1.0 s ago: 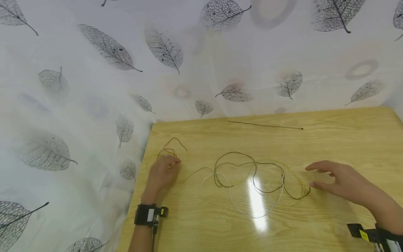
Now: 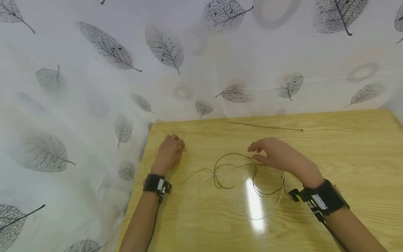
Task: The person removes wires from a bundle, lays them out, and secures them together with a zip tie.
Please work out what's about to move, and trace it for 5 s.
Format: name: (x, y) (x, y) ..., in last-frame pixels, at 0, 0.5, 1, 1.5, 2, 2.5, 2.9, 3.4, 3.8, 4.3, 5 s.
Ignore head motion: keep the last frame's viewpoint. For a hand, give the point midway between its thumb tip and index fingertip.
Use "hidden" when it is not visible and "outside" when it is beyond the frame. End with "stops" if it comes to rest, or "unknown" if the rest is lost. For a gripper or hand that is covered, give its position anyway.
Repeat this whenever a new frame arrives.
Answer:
red wire: (172, 160) (172, 170) (167, 169) (167, 162) (169, 142) (192, 142) (230, 149) (258, 165) (261, 167) (261, 166) (252, 185)
left hand: (183, 149) (185, 148) (186, 151) (171, 147) (156, 146) (152, 148) (160, 151) (180, 164) (194, 172) (199, 173) (188, 166)
right hand: (250, 155) (211, 155) (196, 155) (213, 148) (234, 138) (278, 138) (314, 148) (345, 167) (335, 184) (326, 185) (319, 178)

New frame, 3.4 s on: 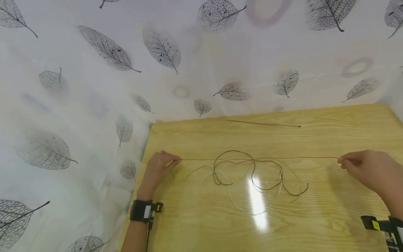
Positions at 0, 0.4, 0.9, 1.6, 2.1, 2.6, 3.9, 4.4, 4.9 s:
red wire: (252, 159) (255, 161) (256, 161) (247, 180) stops
yellow wire: hidden (154, 165) (154, 165) (154, 165) (154, 165) (154, 164) (180, 150) (207, 145) (239, 158)
left hand: (179, 162) (193, 169) (199, 170) (188, 163) (186, 162) (183, 157) (172, 154) (164, 156) (179, 162)
right hand: (341, 161) (332, 178) (323, 179) (316, 173) (287, 156) (218, 151) (211, 145) (259, 137) (311, 157)

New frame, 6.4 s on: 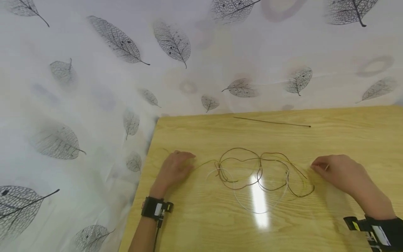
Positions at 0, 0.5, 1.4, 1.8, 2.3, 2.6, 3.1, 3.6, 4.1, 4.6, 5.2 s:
yellow wire: (159, 155) (165, 151) (164, 153) (179, 145) (200, 151) (233, 157) (238, 160) (220, 163) (234, 167) (246, 165) (250, 164)
left hand: (193, 162) (166, 158) (163, 148) (169, 143) (164, 147) (186, 160) (205, 161) (206, 157) (202, 159) (205, 164) (208, 168)
right hand: (311, 168) (295, 156) (215, 155) (189, 146) (236, 141) (286, 159) (273, 161) (240, 178) (270, 171) (295, 168) (297, 170)

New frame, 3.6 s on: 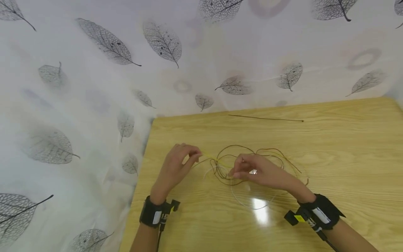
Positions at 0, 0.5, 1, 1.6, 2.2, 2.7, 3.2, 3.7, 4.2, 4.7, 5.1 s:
yellow wire: (214, 160) (228, 164) (241, 162) (244, 161) (243, 163) (239, 164) (239, 165) (239, 165) (239, 166) hidden hidden
black zip tie: (266, 118) (266, 118) (266, 118) (266, 118) (266, 118) (264, 119) (266, 126) (263, 126) (258, 128) (241, 140) (223, 150)
left hand: (201, 155) (197, 158) (201, 163) (203, 167) (208, 170) (203, 166) (203, 162) (204, 162) (205, 160) (216, 162) (223, 153)
right hand: (234, 175) (264, 166) (289, 163) (290, 164) (283, 153) (279, 121) (284, 128) (280, 127) (272, 136) (245, 154) (226, 169)

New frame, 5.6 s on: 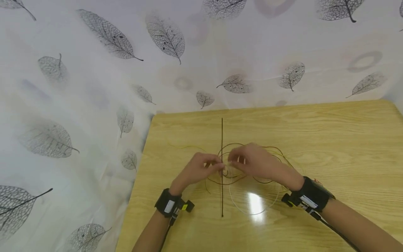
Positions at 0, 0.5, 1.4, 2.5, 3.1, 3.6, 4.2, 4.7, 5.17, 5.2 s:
black zip tie: (222, 167) (216, 178) (217, 191) (217, 207) (217, 205) (207, 207) (208, 202) (206, 203) stops
left hand: (224, 169) (223, 170) (201, 158) (202, 169) (201, 163) (195, 163) (194, 163) (193, 162) (188, 160) (188, 160)
right hand: (228, 166) (231, 167) (227, 201) (226, 218) (225, 218) (217, 218) (213, 213) stops

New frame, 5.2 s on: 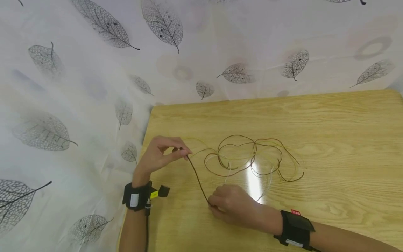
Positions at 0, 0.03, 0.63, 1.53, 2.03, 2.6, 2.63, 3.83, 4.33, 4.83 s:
black zip tie: (205, 195) (203, 195) (212, 177) (227, 215) (227, 200) (226, 193) (226, 193) (235, 182) (237, 183) (239, 182)
white wire: (263, 195) (263, 195) (263, 195) (239, 203) (232, 191) (231, 178) (231, 178) (236, 172) (251, 183) (251, 183)
left hand: (187, 153) (188, 153) (180, 144) (207, 172) (208, 170) (212, 167) (212, 167) (221, 169) (223, 169) (224, 165)
right hand: (212, 207) (212, 207) (211, 195) (237, 222) (239, 201) (232, 192) (232, 193) (240, 183) (248, 141) (245, 141)

